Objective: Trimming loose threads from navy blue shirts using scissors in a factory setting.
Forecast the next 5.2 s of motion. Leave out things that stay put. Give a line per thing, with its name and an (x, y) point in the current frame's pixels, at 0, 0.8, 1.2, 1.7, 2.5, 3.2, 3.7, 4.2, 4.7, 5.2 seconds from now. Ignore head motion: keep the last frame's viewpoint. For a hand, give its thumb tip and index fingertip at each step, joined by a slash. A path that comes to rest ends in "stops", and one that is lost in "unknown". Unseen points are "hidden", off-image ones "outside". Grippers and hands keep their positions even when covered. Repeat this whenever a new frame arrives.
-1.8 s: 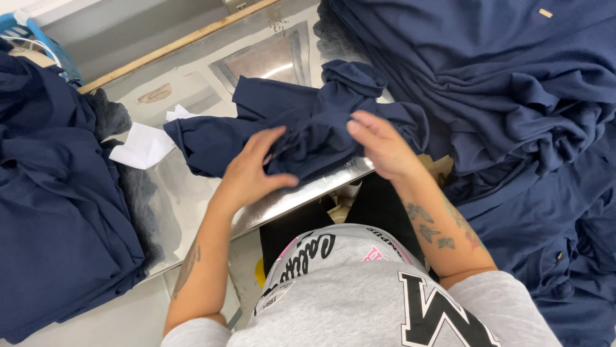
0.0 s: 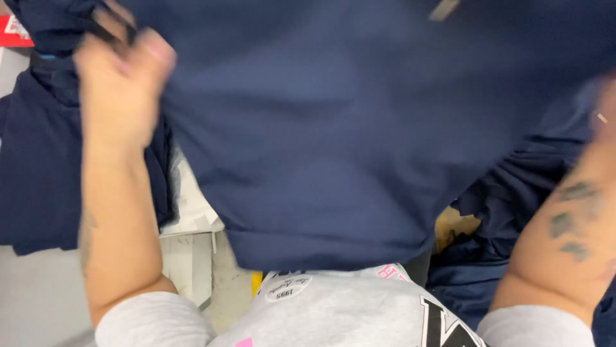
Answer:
navy blue T-shirt: (332, 116) (325, 140) (329, 138) (318, 138) (319, 137) (323, 140) (318, 137) (316, 139) (326, 141) (343, 144)
small black thread scissors: (114, 35) (270, 125) (290, 134) (299, 137) (316, 141) (323, 140) (308, 156) (295, 171) (235, 118) (251, 117)
left hand: (160, 46)/(140, 37) (272, 135)/(269, 130) (285, 147)/(292, 134) (263, 116)/(262, 102) (330, 139)/(333, 132) (321, 139)/(320, 137) (325, 168)/(329, 149) (301, 178)/(300, 173) (242, 125)/(238, 104) (313, 127)/(330, 110)

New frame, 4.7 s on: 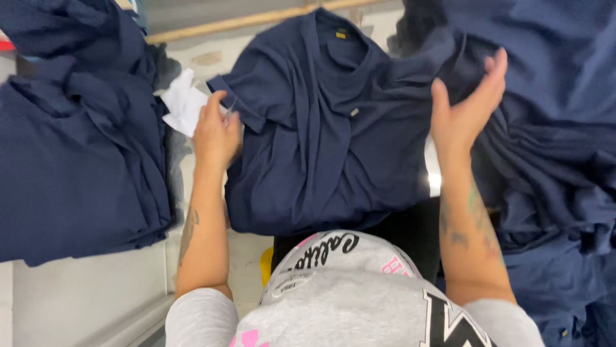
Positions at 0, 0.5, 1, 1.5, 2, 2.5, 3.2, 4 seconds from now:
navy blue T-shirt: (327, 130) (345, 136) (343, 131) (339, 133) (338, 134) (334, 131) (336, 128) (339, 129)
small black thread scissors: (229, 110) (246, 108) (265, 106) (285, 103) (278, 177) (273, 172) (277, 174) hidden
left hand: (238, 117)/(231, 94) (311, 119)/(329, 100) (338, 153)/(344, 138) (282, 106)/(278, 95) (290, 179)/(286, 150) (288, 171)/(280, 154) (288, 174)/(275, 142) (294, 176)/(283, 148)
right hand: (433, 85)/(489, 56) (411, 213)/(408, 215) (408, 123)/(400, 107) (360, 117)/(366, 107) (357, 152)/(358, 130) (296, 123)/(291, 104) (301, 171)/(304, 176) (311, 166)/(309, 168)

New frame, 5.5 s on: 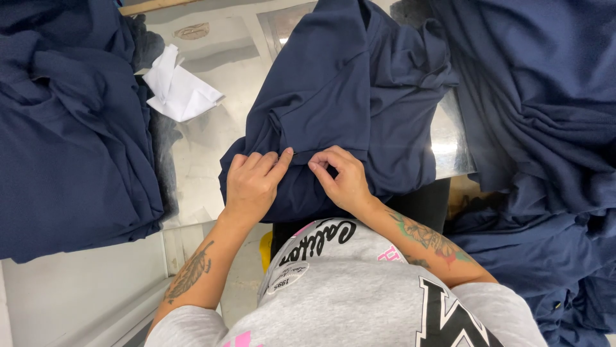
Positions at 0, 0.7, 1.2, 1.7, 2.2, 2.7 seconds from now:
navy blue T-shirt: (342, 116) (339, 116) (316, 121) (320, 119) (327, 120) (347, 137)
small black thread scissors: hidden (285, 154) (270, 136) (256, 119) hidden hidden
left hand: (278, 161)/(290, 154) (280, 158)/(287, 147) (198, 111)/(187, 98) (255, 123)/(259, 116) (189, 113)/(175, 118) (230, 121)/(215, 103)
right hand: (311, 163)/(311, 164) (326, 136)/(326, 137) (371, 25)/(362, 14) (352, 12)/(347, 20) (455, 71)/(440, 89) (481, 122)/(485, 106)

